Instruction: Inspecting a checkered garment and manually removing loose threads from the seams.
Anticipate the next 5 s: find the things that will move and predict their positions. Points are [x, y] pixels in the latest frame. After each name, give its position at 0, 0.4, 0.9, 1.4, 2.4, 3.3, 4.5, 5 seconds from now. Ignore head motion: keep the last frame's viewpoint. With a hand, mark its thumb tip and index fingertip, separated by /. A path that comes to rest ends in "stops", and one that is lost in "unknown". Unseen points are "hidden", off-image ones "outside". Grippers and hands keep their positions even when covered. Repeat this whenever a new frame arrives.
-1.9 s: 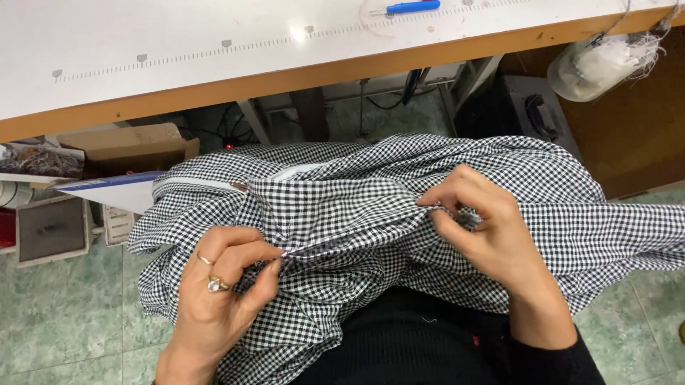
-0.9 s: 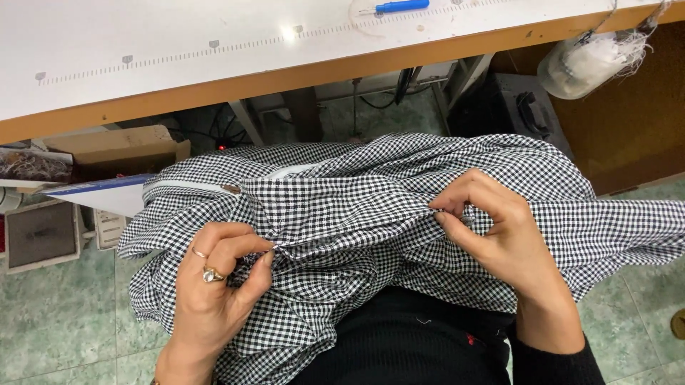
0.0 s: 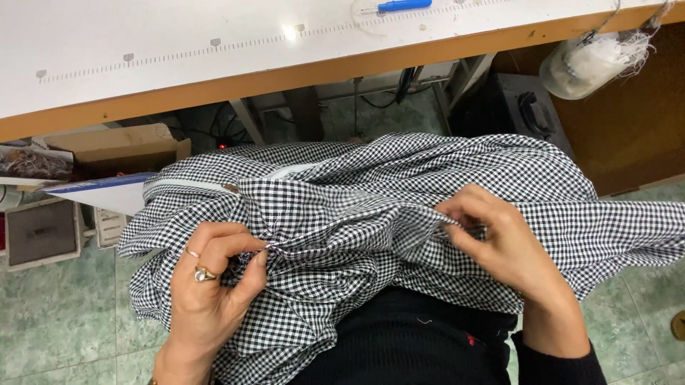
right hand: [447, 229]/[436, 218] [481, 212]/[460, 202] [486, 211]/[464, 203] [482, 214]/[461, 207] [477, 217]/[458, 210] [495, 207]/[472, 206] [529, 219]/[515, 208] [512, 236]/[484, 220]

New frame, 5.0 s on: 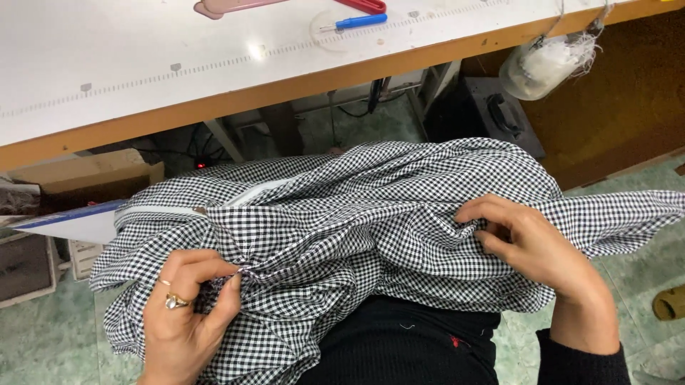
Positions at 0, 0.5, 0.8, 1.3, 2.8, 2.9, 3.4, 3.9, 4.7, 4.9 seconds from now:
left hand: [236, 276]/[229, 269] [245, 279]/[239, 271] stops
right hand: [482, 236]/[454, 223] [559, 173]/[550, 172] [561, 172]/[556, 172] [556, 181]/[549, 174] [470, 215]/[476, 222] [490, 205]/[493, 222] [532, 195]/[526, 173] [521, 189]/[517, 179] [555, 193]/[558, 199] [560, 196]/[555, 188]

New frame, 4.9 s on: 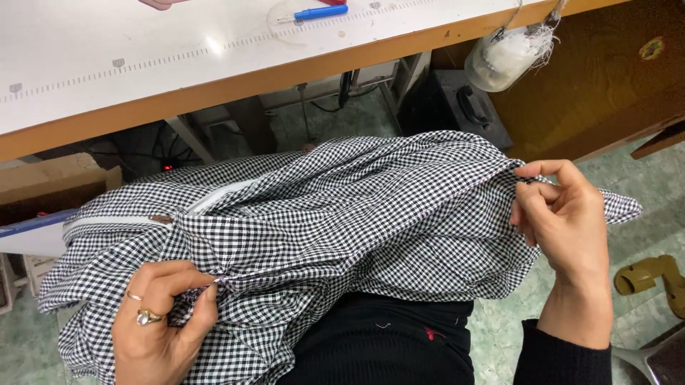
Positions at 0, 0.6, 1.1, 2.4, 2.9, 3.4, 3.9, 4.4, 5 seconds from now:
black and white checkered garment: [319, 230] [319, 229] [319, 229] [321, 231] [316, 231] [312, 231] [305, 234] [299, 235] [294, 238]
left hand: [212, 288]/[204, 279] [211, 287]/[205, 280] [212, 287]/[205, 280] [212, 288]/[205, 282] [213, 286]/[206, 281] [212, 285]/[207, 280] [212, 286]/[204, 281] [204, 292]/[194, 289] [230, 282]/[218, 284]
right hand: [524, 186]/[519, 178] [515, 181]/[512, 175] [506, 190]/[506, 178] [474, 189]/[466, 172] [482, 185]/[474, 171] [444, 219]/[439, 204] [337, 274]/[333, 261] [346, 256]/[345, 243] [384, 212]/[391, 225]

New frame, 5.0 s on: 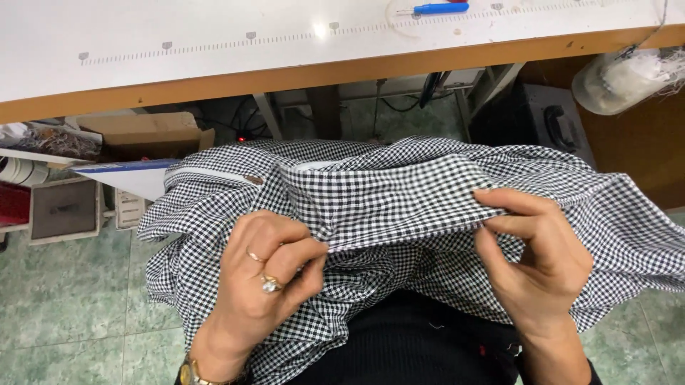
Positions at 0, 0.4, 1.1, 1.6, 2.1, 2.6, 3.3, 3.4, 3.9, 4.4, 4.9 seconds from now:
right hand: [481, 213]/[489, 227] [466, 219]/[471, 225] [460, 224]/[473, 211] [454, 226]/[451, 220] [464, 223]/[461, 215] [475, 221]/[472, 220] [470, 240]/[452, 238] [461, 239]/[445, 231] [453, 229]/[449, 219] stops

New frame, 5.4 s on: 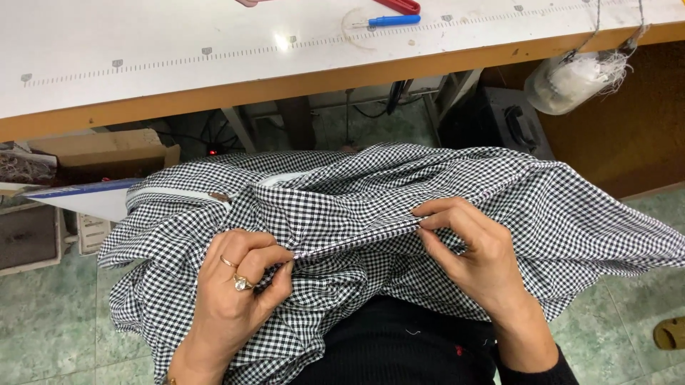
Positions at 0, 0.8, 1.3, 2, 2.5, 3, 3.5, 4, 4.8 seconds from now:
black and white checkered garment: [361, 227] [356, 227] [350, 232] [344, 235] [341, 238] [331, 240] stops
left hand: [290, 259]/[285, 256] [293, 257]/[286, 253] [293, 259]/[286, 254] [301, 254]/[297, 252] [306, 262]/[297, 256] [286, 278]/[273, 287] [240, 295]/[264, 316] [250, 306]/[270, 320] [246, 306]/[267, 319]
right hand: [416, 232]/[425, 233] [415, 234]/[417, 227] [325, 221]/[314, 193] [313, 214]/[312, 216] [319, 236]/[309, 231] [332, 257]/[315, 276] [320, 301]/[313, 276] [305, 286]/[308, 283] [308, 282]/[312, 279]

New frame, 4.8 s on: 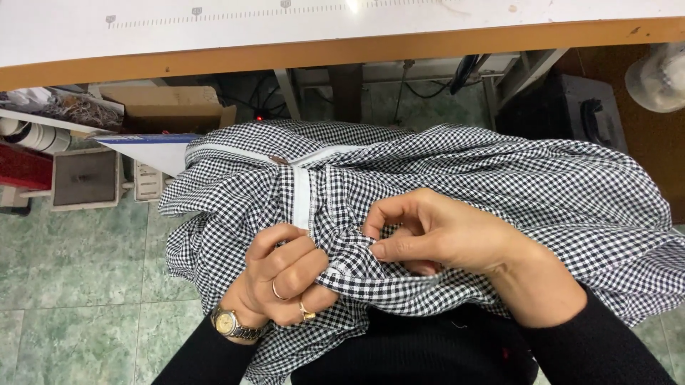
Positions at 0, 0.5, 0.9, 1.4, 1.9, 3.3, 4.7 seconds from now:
left hand: [307, 269]/[323, 285] [353, 228]/[346, 219] [359, 221]/[353, 215] [355, 214]/[350, 210] [356, 219]/[352, 213] [355, 208]/[350, 202] [356, 208]/[349, 204]
right hand: [370, 255]/[374, 253] [384, 227]/[376, 204] [362, 255]/[377, 174] [368, 234]/[383, 218] [380, 222]/[400, 226] [426, 226]/[434, 197] [407, 218]/[408, 198]

